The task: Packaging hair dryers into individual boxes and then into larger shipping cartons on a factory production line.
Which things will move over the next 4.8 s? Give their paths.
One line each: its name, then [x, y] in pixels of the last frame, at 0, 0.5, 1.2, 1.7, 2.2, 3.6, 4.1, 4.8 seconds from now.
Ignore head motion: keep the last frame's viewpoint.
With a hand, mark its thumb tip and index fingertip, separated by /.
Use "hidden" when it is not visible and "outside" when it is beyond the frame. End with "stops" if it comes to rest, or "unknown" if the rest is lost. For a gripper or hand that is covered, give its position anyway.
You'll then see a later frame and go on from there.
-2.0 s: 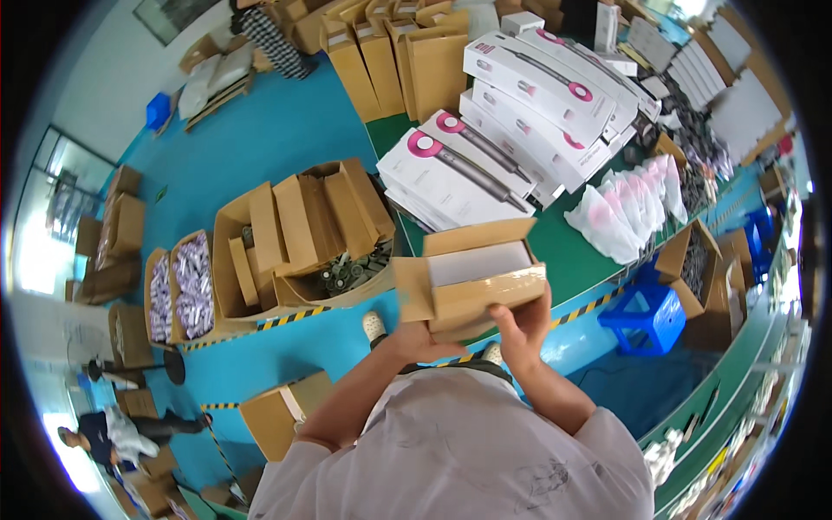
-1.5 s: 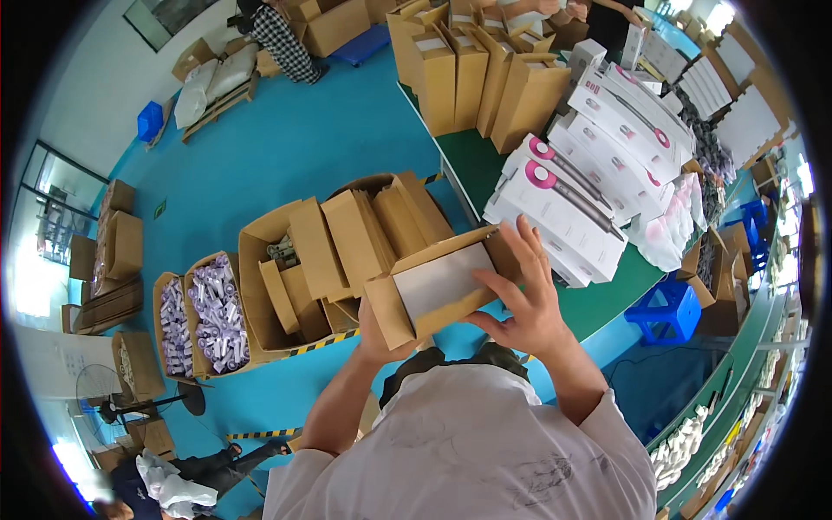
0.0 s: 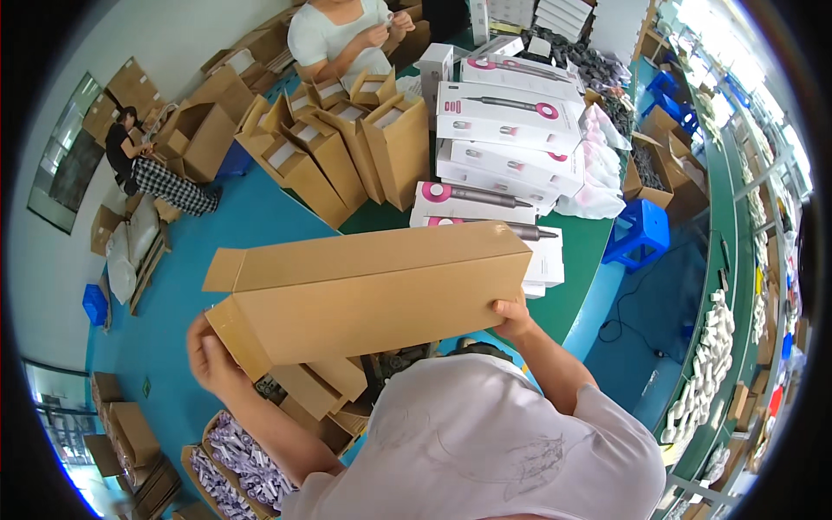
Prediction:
long brown cardboard carton: [377, 292] [348, 309] [361, 284] [550, 340] [585, 343] [598, 351] [600, 367] [603, 366]
left hand: [192, 344]/[196, 320] [206, 360]/[227, 307] [308, 341]/[331, 316] [469, 339]/[491, 321] [522, 352]/[525, 290] [560, 344]/[573, 334] [557, 354]/[569, 341] [561, 353]/[564, 340]
right hand: [495, 307]/[473, 270] [446, 320]/[441, 266] [405, 339]/[460, 246] [550, 399]/[629, 322] [573, 376]/[624, 316] [591, 395]/[632, 334] [597, 407]/[645, 349] [620, 393]/[647, 344]

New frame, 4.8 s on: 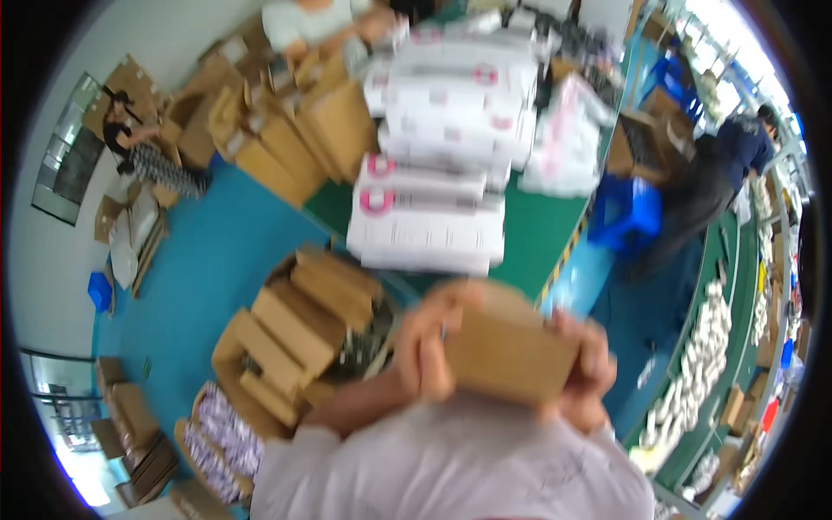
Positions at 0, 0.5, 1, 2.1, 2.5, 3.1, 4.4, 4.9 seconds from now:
long brown cardboard carton: [504, 351] [500, 301] [529, 276] [429, 216] [353, 245] [288, 297] [293, 413] [246, 373]
white hair dryer box: hidden hidden hidden [505, 305] [488, 280] [435, 293] [428, 223] [422, 218]
white hair dryer box: [426, 221] [426, 221] [428, 217] [443, 168] stops
left hand: [443, 328]/[450, 314] [429, 281]/[443, 258] [407, 227]/[409, 236] [338, 217]/[364, 186] [267, 255]/[285, 224] [219, 304]/[226, 282] [307, 447]/[305, 434] [250, 364]/[262, 360]
right hand: [537, 387]/[573, 331] [502, 355]/[560, 262] [538, 330]/[589, 259] [533, 237]/[562, 170] [491, 297]/[498, 262] [487, 297]/[482, 277] [499, 221]/[504, 227] [507, 232]/[512, 237]

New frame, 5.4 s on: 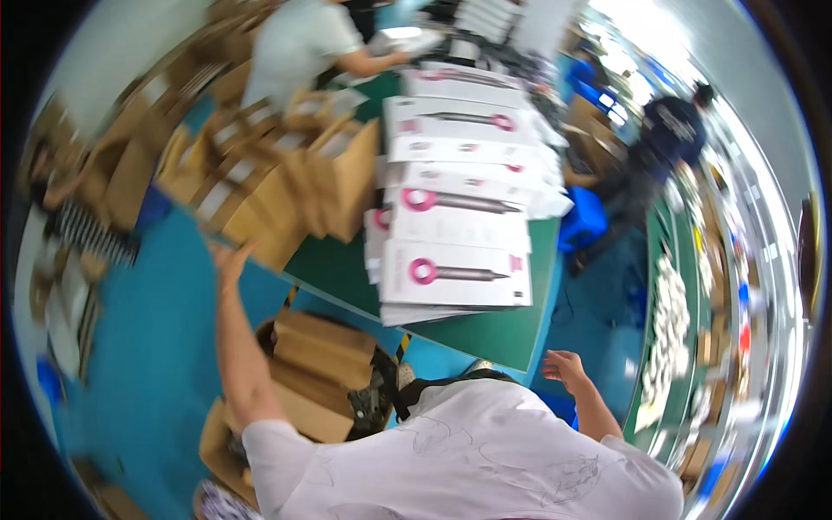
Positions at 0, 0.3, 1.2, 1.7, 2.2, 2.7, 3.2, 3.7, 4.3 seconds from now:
long brown cardboard carton: [241, 224] [258, 221] [502, 372] [577, 343] [574, 350] [564, 346] [576, 349] [569, 358] [569, 357]
white hair dryer box: [214, 199] [233, 187] [564, 368] [640, 348] [635, 360] [622, 354] [635, 353] [620, 356] [604, 361]
left hand: [256, 239]/[236, 222] [258, 225]/[228, 203] [492, 394]/[470, 362] [560, 378]/[544, 343] [549, 332]/[529, 310] [525, 314]/[516, 315] [537, 331]/[542, 301] [545, 375]/[536, 311] [538, 374]/[543, 330]
right hand: [552, 354]/[549, 357] [556, 393]/[554, 397] [541, 414]/[557, 344] [558, 379]/[585, 324] [563, 373]/[582, 326] [562, 346]/[591, 309] [568, 351]/[594, 313] [584, 341]/[583, 326] [596, 350]/[599, 343]

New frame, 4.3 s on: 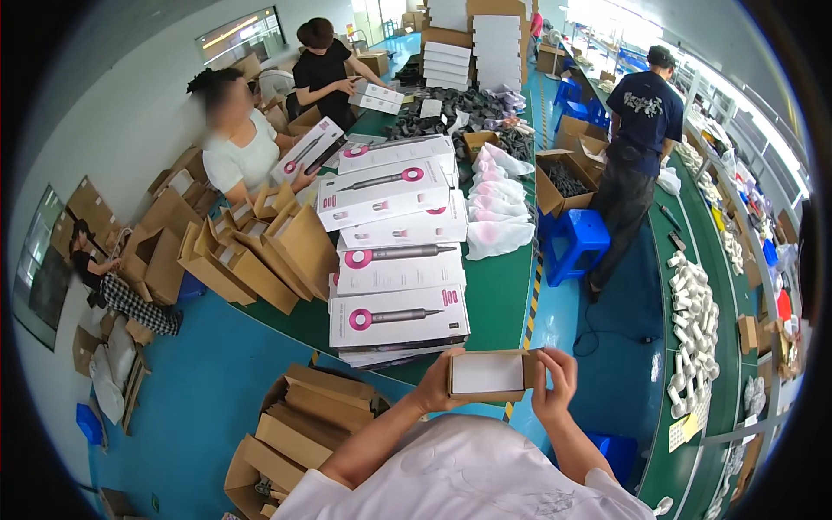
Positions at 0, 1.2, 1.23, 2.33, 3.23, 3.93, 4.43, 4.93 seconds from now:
long brown cardboard carton: [490, 376] [468, 375] [468, 374] [520, 318] [514, 371] [491, 369] stops
white hair dryer box: [487, 373] [462, 373] [465, 372] hidden hidden hidden hidden hidden
left hand: [476, 398]/[468, 352] [471, 400]/[473, 366] [470, 401]/[472, 366] [525, 365]/[487, 312] [503, 406]/[484, 345] [455, 378]/[460, 345] [456, 385]/[463, 360] [448, 376]/[455, 352]
right hand: [532, 365]/[534, 357] [484, 394]/[477, 345] [485, 392]/[479, 343] [535, 364]/[506, 341] [552, 363]/[549, 340] [541, 366]/[524, 362] [542, 357]/[528, 353] [543, 353]/[532, 348]

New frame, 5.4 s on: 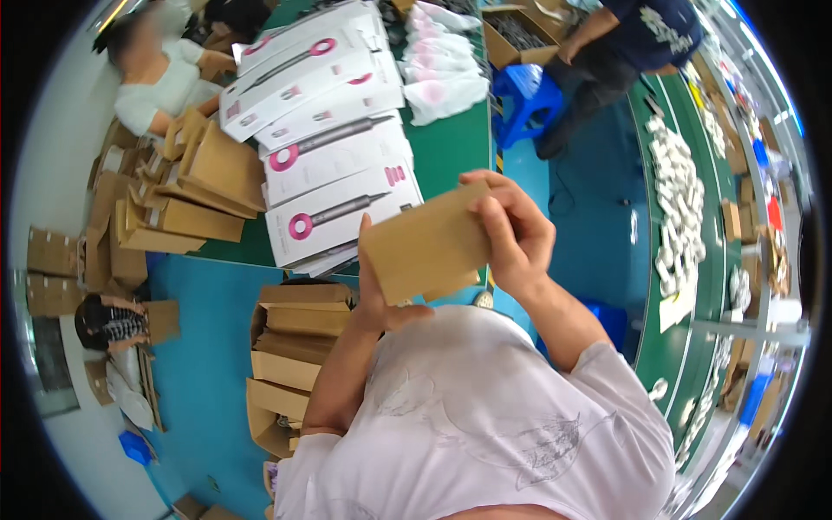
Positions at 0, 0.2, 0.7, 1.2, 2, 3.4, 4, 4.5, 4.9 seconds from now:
long brown cardboard carton: [429, 244] [394, 232] [293, 247] [239, 297] [200, 440] [270, 380] [281, 374] stops
white hair dryer box: hidden hidden [441, 242] [393, 254] [369, 164] [326, 143] stops
long brown cardboard carton: [198, 220] [198, 220] [198, 220] [198, 220] [198, 220] [198, 220] [192, 216] [209, 314] [357, 285]
white hair dryer box: hidden hidden hidden hidden [152, 218] [152, 218] [154, 214] [167, 334] [326, 304]
left hand: [429, 313]/[392, 230] [353, 285]/[349, 244] [229, 291]/[235, 255] [204, 331]/[205, 303] [240, 479]/[225, 456] [254, 358]/[250, 356] [191, 217]/[158, 218] [225, 322]/[198, 322] [404, 316]/[319, 289]
right hand: [480, 205]/[472, 206] [459, 198]/[442, 160] [445, 277]/[447, 226] [430, 270]/[430, 237] [469, 149]/[457, 142] [464, 143]/[468, 129] [573, 288]/[575, 283] [470, 283]/[463, 275] [402, 349]/[396, 262]

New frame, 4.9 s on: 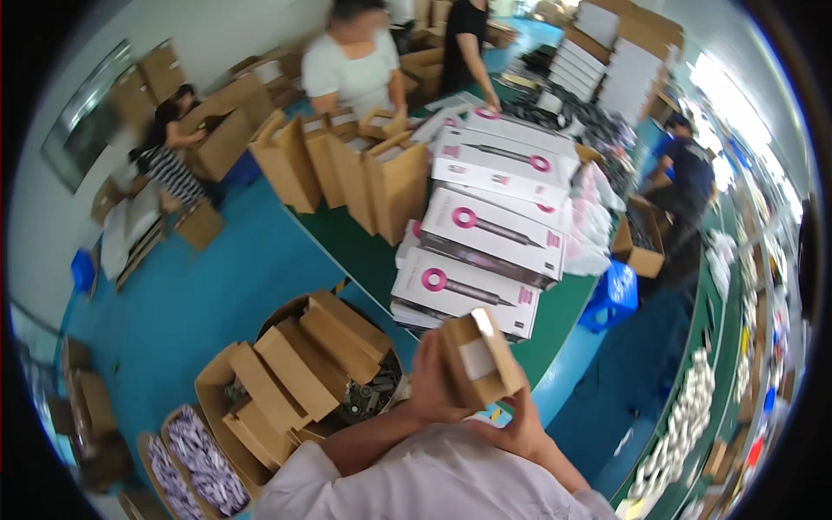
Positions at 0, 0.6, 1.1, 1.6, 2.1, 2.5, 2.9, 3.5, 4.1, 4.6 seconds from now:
long brown cardboard carton: [478, 357] [532, 364] [525, 363] [529, 357] [534, 358] [533, 361] [535, 361] [536, 361] [533, 362] [538, 368]
white hair dryer box: [476, 359] [551, 370] [553, 368] [550, 357] [547, 354] [547, 355] [544, 356] [551, 359] [550, 359] [566, 373]
left hand: [480, 400]/[440, 340] [515, 363]/[500, 327] [519, 359]/[516, 328] [512, 338]/[510, 313] [517, 336]/[514, 323] [518, 335]/[510, 327] [507, 342]/[513, 327] [527, 373]/[525, 331] [514, 385]/[520, 319] [524, 391]/[534, 336]
right hand: [472, 423]/[515, 359] [526, 392]/[560, 353] [540, 369]/[576, 347] [535, 370]/[587, 336] [551, 367]/[598, 332] [574, 375]/[589, 352] [572, 379]/[575, 361] [552, 390]/[573, 350] [540, 398]/[573, 359] [533, 394]/[560, 346]

